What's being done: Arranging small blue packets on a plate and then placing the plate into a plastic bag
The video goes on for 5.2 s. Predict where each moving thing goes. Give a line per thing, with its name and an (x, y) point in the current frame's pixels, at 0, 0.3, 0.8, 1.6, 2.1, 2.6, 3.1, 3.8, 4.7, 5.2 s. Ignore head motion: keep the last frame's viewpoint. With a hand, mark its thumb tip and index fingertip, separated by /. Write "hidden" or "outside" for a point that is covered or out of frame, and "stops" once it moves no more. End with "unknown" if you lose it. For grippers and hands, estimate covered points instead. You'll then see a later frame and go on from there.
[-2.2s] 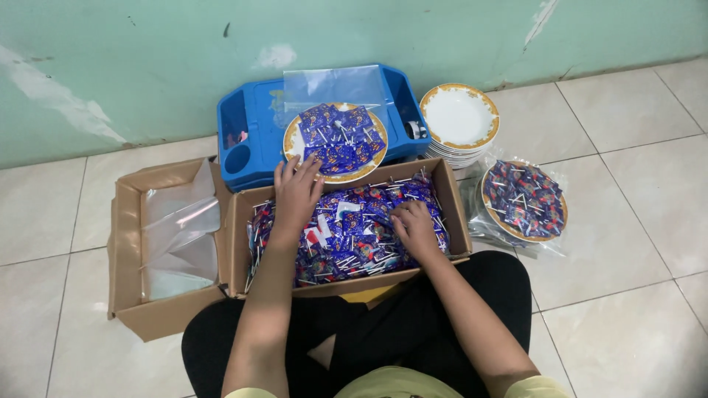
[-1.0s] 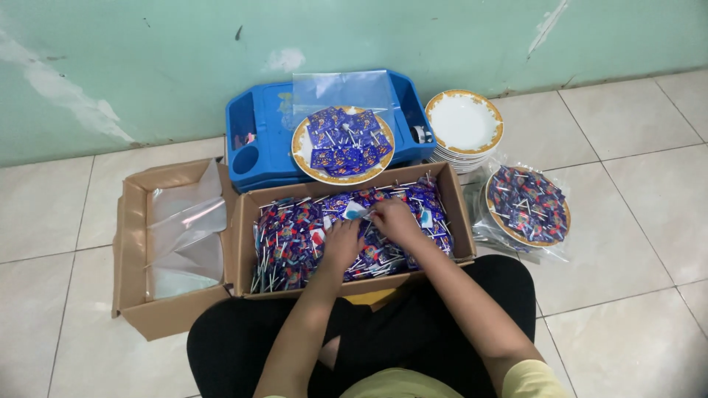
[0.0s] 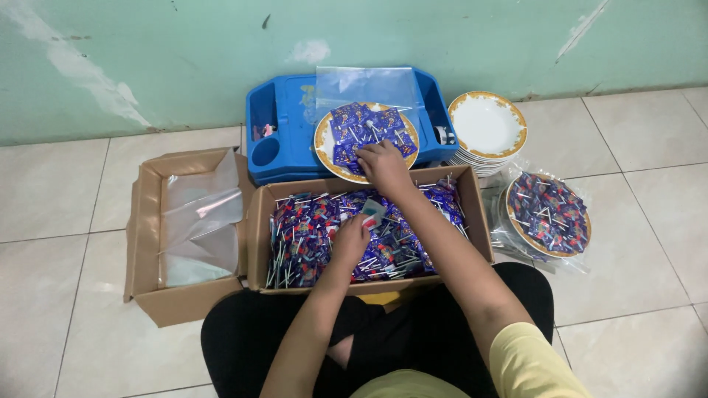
blue lollipop packet: (370, 221) (357, 208) (349, 215) (372, 160) (352, 151) (357, 155) (357, 155) (357, 155) hidden hidden
left hand: (365, 228)/(368, 218) (353, 214)/(351, 208) (347, 213)/(346, 211) (339, 207)/(336, 202) (342, 209)/(340, 203) (358, 222)/(362, 219) (361, 231)/(361, 224) (366, 239)/(364, 233) (354, 235)/(362, 219) (379, 251)/(375, 247)
right hand: (360, 159)/(357, 154) (381, 182)/(380, 180) (367, 224)/(368, 221) (376, 161)/(377, 160) (351, 152)/(356, 152) (404, 188)/(404, 188) (409, 204)/(408, 201) (402, 229)/(407, 223) (419, 228)/(422, 224) (422, 224)/(422, 223)

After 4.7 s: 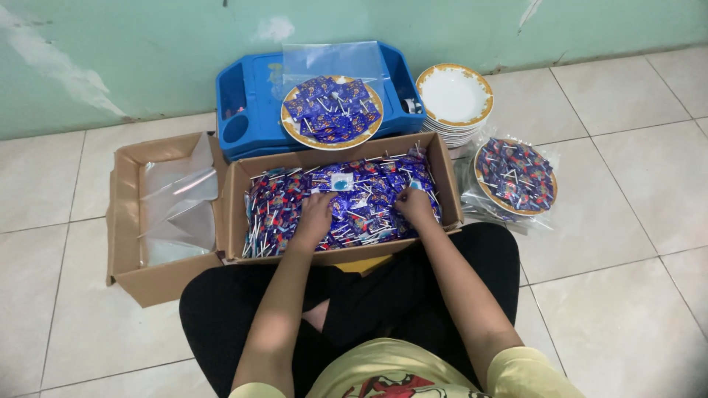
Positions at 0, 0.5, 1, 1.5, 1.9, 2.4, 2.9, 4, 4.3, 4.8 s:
blue lollipop packet: hidden (398, 198) (382, 147) (365, 121) (354, 105) (353, 105) (353, 105) hidden hidden hidden
blue lollipop packet: hidden hidden hidden hidden hidden (332, 182) (344, 176) (347, 127) stops
left hand: (330, 209)/(337, 194) (356, 225)/(353, 221) (324, 217)/(325, 218) (328, 215)/(327, 215) (330, 214)/(329, 213) (333, 209)/(330, 202) (339, 211)/(346, 202) (334, 212)/(343, 207) (334, 212)/(342, 208) (334, 214)/(337, 208)
right hand: (396, 202)/(399, 198) (396, 195)/(396, 195) (400, 154)/(402, 149) (363, 119)/(365, 119) (349, 117)/(348, 115) (332, 202)/(336, 202) (348, 192)/(352, 192) (354, 122)/(356, 116) (344, 127)/(349, 113) (391, 131)/(387, 126)

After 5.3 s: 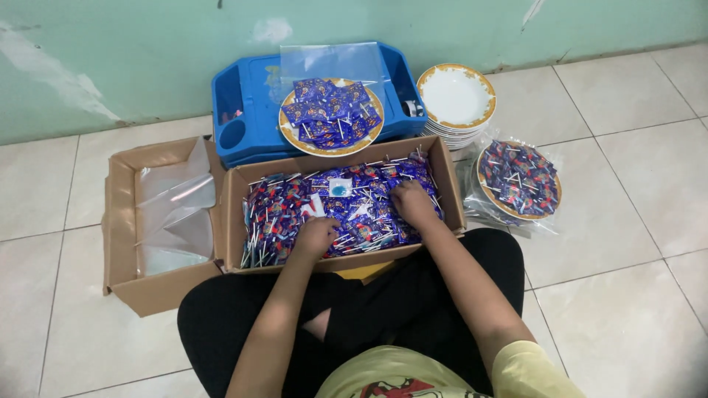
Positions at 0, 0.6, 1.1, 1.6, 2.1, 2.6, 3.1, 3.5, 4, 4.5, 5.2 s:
blue lollipop packet: hidden hidden (399, 182) (368, 133) (357, 107) (355, 105) (355, 105) (355, 105) hidden hidden hidden
blue lollipop packet: hidden hidden (331, 197) (323, 199) (322, 198) (322, 195) (331, 203) (365, 158) (360, 136) (360, 129) (362, 127)
left hand: (336, 234)/(339, 227) (327, 205)/(325, 203) (333, 212)/(334, 206) (334, 215)/(336, 207) (333, 215)/(336, 207) (328, 207)/(332, 198) (331, 210)/(328, 195) (327, 206)/(328, 195) (329, 210)/(331, 198) (329, 210)/(332, 200) (344, 237)/(353, 216)
right hand: (394, 199)/(391, 194) (397, 198)/(409, 180) (408, 195)/(408, 194) (392, 138)/(395, 140) (363, 128)/(369, 127) (355, 197)/(351, 196) (334, 224)/(332, 209) (369, 157)/(365, 153) (354, 142)/(356, 142) (361, 136)/(360, 130) (373, 226)/(363, 216)

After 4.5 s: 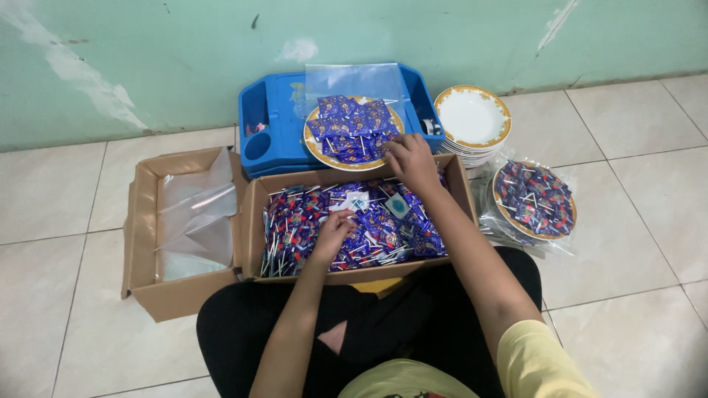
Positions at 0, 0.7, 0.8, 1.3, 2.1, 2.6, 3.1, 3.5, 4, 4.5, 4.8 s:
blue lollipop packet: hidden hidden (386, 225) (404, 199) (376, 145) (376, 145) (376, 145) (376, 145) hidden hidden hidden
blue lollipop packet: hidden hidden hidden (346, 211) (353, 212) (353, 211) (357, 217) (355, 222) (385, 145) (381, 141) (381, 139)
left hand: (349, 222)/(352, 213) (362, 249)/(371, 229) (363, 249)/(367, 239) (343, 221)/(334, 198) (352, 220)/(342, 208) (348, 217)/(344, 194) (353, 226)/(361, 211) (346, 212)/(356, 219) (337, 208)/(359, 214) (340, 208)/(361, 215) (358, 227)/(361, 222)
right hand: (386, 152)/(386, 146) (391, 239)/(382, 229) (396, 232)/(383, 222) (404, 200)/(402, 192) (381, 151)/(377, 146) (360, 198)/(352, 194) (366, 211)/(367, 211) (367, 222)/(356, 218) (388, 155)/(383, 148) (378, 148)/(377, 145) (417, 171)/(414, 167)

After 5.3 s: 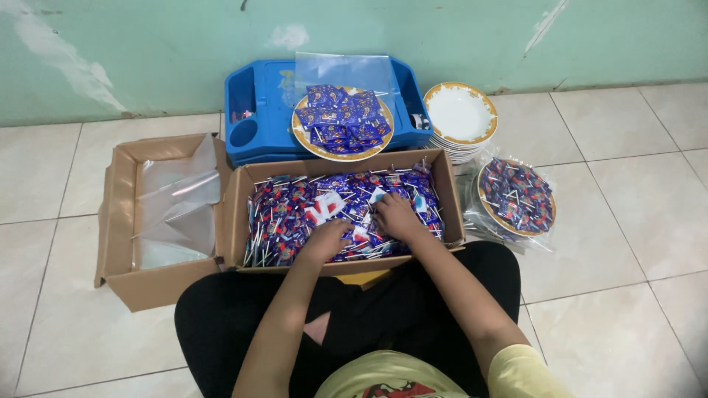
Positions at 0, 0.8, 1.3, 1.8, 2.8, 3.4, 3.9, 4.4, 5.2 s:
blue lollipop packet: hidden hidden hidden (405, 203) (344, 144) (330, 139) stops
blue lollipop packet: hidden hidden hidden (312, 199) (315, 209) (323, 205) (326, 208) (364, 142) (352, 135)
left hand: (349, 242)/(352, 228) (332, 228)/(333, 230) (330, 228)/(333, 232) (307, 210)/(302, 197) (316, 215)/(306, 199) (322, 214)/(318, 200) (333, 217)/(315, 195) (322, 215)/(316, 201) (328, 217)/(327, 205)
right hand: (375, 218)/(375, 208) (392, 209)/(399, 200) (390, 231)/(392, 210) (407, 211)/(412, 203) (354, 150)/(352, 147) (339, 156)/(331, 149) (333, 218)/(331, 210) (367, 143)/(361, 138) (343, 145)/(346, 143)

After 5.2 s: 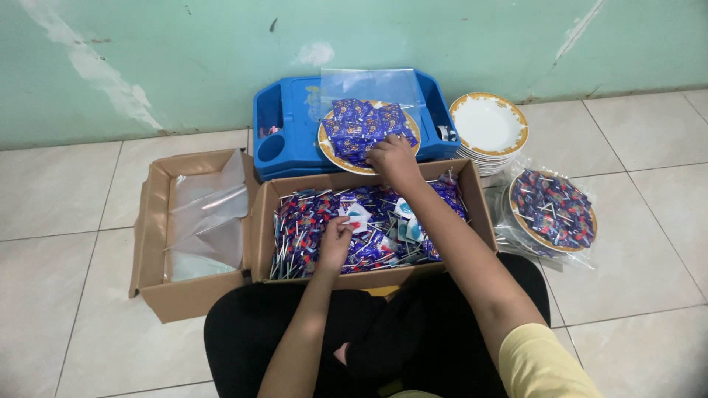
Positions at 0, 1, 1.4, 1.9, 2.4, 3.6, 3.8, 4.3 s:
blue lollipop packet: hidden hidden hidden (361, 216) (359, 216) (364, 187) (366, 177) (371, 166)
blue lollipop packet: hidden hidden hidden hidden (408, 225) (406, 180) (393, 176) (386, 164)
left hand: (351, 230)/(350, 219) (365, 240)/(372, 235) (386, 250)/(379, 243) (367, 216)/(362, 214) (368, 224)/(360, 207) (359, 197)/(360, 193) (363, 185)/(366, 181) (367, 176)/(370, 171)
right hand: (366, 159)/(370, 157) (426, 246)/(428, 237) (423, 216)/(423, 213) (428, 203)/(425, 202) (419, 238)/(406, 232) (416, 185)/(407, 173) (401, 181)/(397, 173) (390, 165)/(390, 164)

